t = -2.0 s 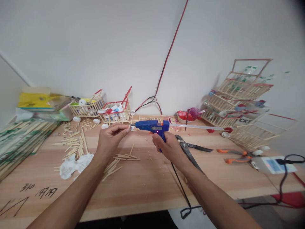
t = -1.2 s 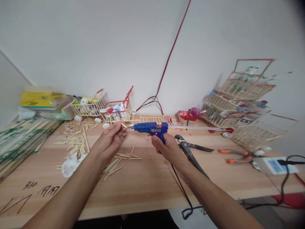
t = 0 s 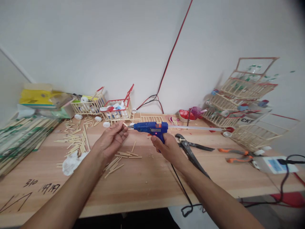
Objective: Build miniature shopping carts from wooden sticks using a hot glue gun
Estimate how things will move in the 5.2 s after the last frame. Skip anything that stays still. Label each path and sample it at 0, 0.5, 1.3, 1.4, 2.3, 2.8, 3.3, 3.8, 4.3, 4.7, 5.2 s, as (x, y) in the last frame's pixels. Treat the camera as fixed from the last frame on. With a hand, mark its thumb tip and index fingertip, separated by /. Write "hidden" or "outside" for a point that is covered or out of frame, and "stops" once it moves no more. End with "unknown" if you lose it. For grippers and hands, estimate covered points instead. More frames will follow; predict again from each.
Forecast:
blue hot glue gun: (152, 128) (153, 127) (153, 127) (155, 125) (215, 143) (233, 145) (237, 153) stops
short wooden stick: (125, 125) (126, 125) (126, 125) (129, 127) (131, 128) (131, 127) (136, 132) (137, 134) (137, 131) (135, 129) (137, 128)
left hand: (123, 123)/(122, 123) (123, 124)/(123, 123) (126, 124)/(124, 124) (130, 126)/(128, 127) (133, 127)/(130, 127) (134, 127)/(130, 126) (137, 131)/(134, 131) (137, 132)/(136, 134) (137, 133)/(137, 134) (134, 131)/(137, 132) (136, 130)/(138, 131)
right hand: (151, 136)/(151, 142) (151, 136)/(153, 143) (152, 135)/(155, 144) (155, 131)/(155, 141) (215, 143)/(212, 144) (234, 155)/(234, 155) (234, 158)/(234, 164) (242, 155)/(255, 169) (141, 134)/(142, 134) (136, 131)/(137, 131) (139, 131)/(140, 131)

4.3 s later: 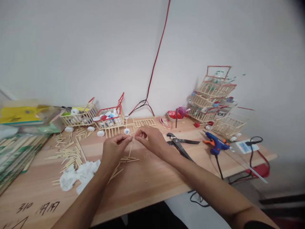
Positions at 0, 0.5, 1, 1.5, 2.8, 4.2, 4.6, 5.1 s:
short wooden stick: (132, 136) (130, 135) (132, 133) (144, 130) (139, 130) (137, 132) stops
ladder-like wooden stick frame: (119, 130) (119, 130) (119, 130) (119, 130) (121, 131) (133, 133) stops
left hand: (132, 138)/(132, 139) (130, 137)/(132, 137) (131, 135)/(134, 136) (120, 130)/(122, 128) (112, 131)/(109, 135) (124, 133)/(122, 135) (125, 133)/(123, 134) (125, 133)/(123, 137)
right hand: (136, 138)/(137, 138) (131, 136)/(133, 136) (134, 136)/(135, 135) (144, 128)/(145, 129) (140, 128)/(141, 128) (139, 132)/(139, 133) (139, 133)/(140, 134) (139, 133)/(140, 135)

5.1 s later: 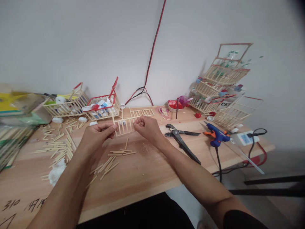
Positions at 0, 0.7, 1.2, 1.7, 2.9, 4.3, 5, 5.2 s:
short wooden stick: (133, 125) (134, 125) (135, 125) (135, 124) (135, 125) (126, 122) (127, 124) (126, 122)
ladder-like wooden stick frame: (130, 125) (130, 125) (130, 126) (130, 125) (131, 126) (123, 123) stops
left hand: (119, 126)/(118, 129) (119, 126)/(118, 128) (119, 126)/(118, 128) (119, 125)/(117, 126) (121, 127)/(119, 127) (111, 126)/(108, 125) (111, 126)/(109, 126) (109, 125)/(108, 124)
right hand: (136, 125)/(137, 127) (137, 125)/(137, 127) (137, 125)/(138, 127) (137, 124)/(137, 125) (136, 125)/(138, 129) (145, 114)/(144, 116) (140, 117)/(140, 121) (138, 117)/(138, 122)

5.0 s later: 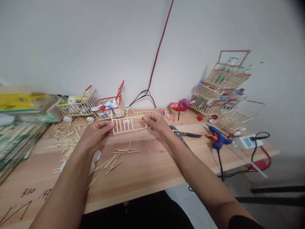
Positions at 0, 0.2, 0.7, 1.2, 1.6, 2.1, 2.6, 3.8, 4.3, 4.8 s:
short wooden stick: (132, 124) (131, 122) (131, 122) (132, 118) (132, 116) (129, 117) (126, 115) (131, 120) stops
ladder-like wooden stick frame: (129, 125) (128, 123) (128, 123) (128, 119) (129, 116) (126, 118) (122, 116) (127, 119) stops
left hand: (117, 125)/(115, 125) (116, 124)/(114, 123) (116, 123)/(115, 123) (111, 115)/(114, 116) (119, 119)/(117, 118) (124, 123)/(119, 123) (120, 122)/(116, 121) (124, 124)/(120, 123) stops
right hand: (144, 117)/(144, 121) (142, 118)/(142, 122) (142, 118)/(140, 123) (144, 116)/(142, 120) (144, 115)/(142, 118) (142, 117)/(140, 119) (137, 120)/(138, 128) (130, 123)/(131, 130) (129, 124)/(131, 130) (135, 120)/(130, 125)

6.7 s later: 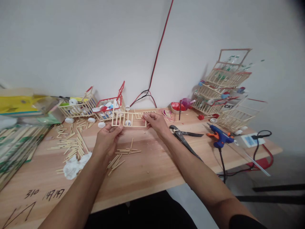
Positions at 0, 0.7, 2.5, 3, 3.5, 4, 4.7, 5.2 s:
short wooden stick: (132, 120) (130, 121) (120, 123) (119, 123) (121, 136) stops
ladder-like wooden stick frame: (129, 120) (127, 121) (117, 123) (116, 123) (118, 136) stops
left hand: (125, 126)/(120, 124) (123, 126)/(117, 125) (64, 130)/(47, 124) (70, 121)/(65, 112) unknown
right hand: (143, 114)/(143, 120) (141, 115)/(141, 120) (131, 116)/(131, 122) (130, 117)/(130, 123) (135, 115)/(135, 118) (142, 125)/(140, 125) (133, 137)/(129, 130) (131, 138)/(127, 132)

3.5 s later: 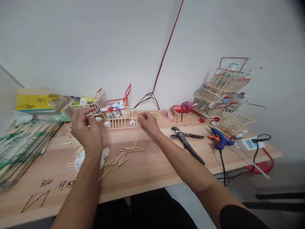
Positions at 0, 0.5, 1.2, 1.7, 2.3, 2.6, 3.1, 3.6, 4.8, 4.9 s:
short wooden stick: (126, 123) (126, 123) (126, 123) (126, 133) (127, 128) (126, 126) (126, 124) stops
ladder-like wooden stick frame: (123, 123) (123, 123) (123, 123) (124, 133) (125, 128) (123, 126) (123, 124) stops
right hand: (139, 115)/(139, 118) (146, 125)/(144, 125) (137, 136)/(134, 130) (136, 137)/(132, 131) (138, 126)/(133, 121) (135, 119)/(132, 115) (135, 116)/(133, 113) (143, 118)/(138, 113) (139, 137)/(131, 123) (139, 138)/(129, 126)

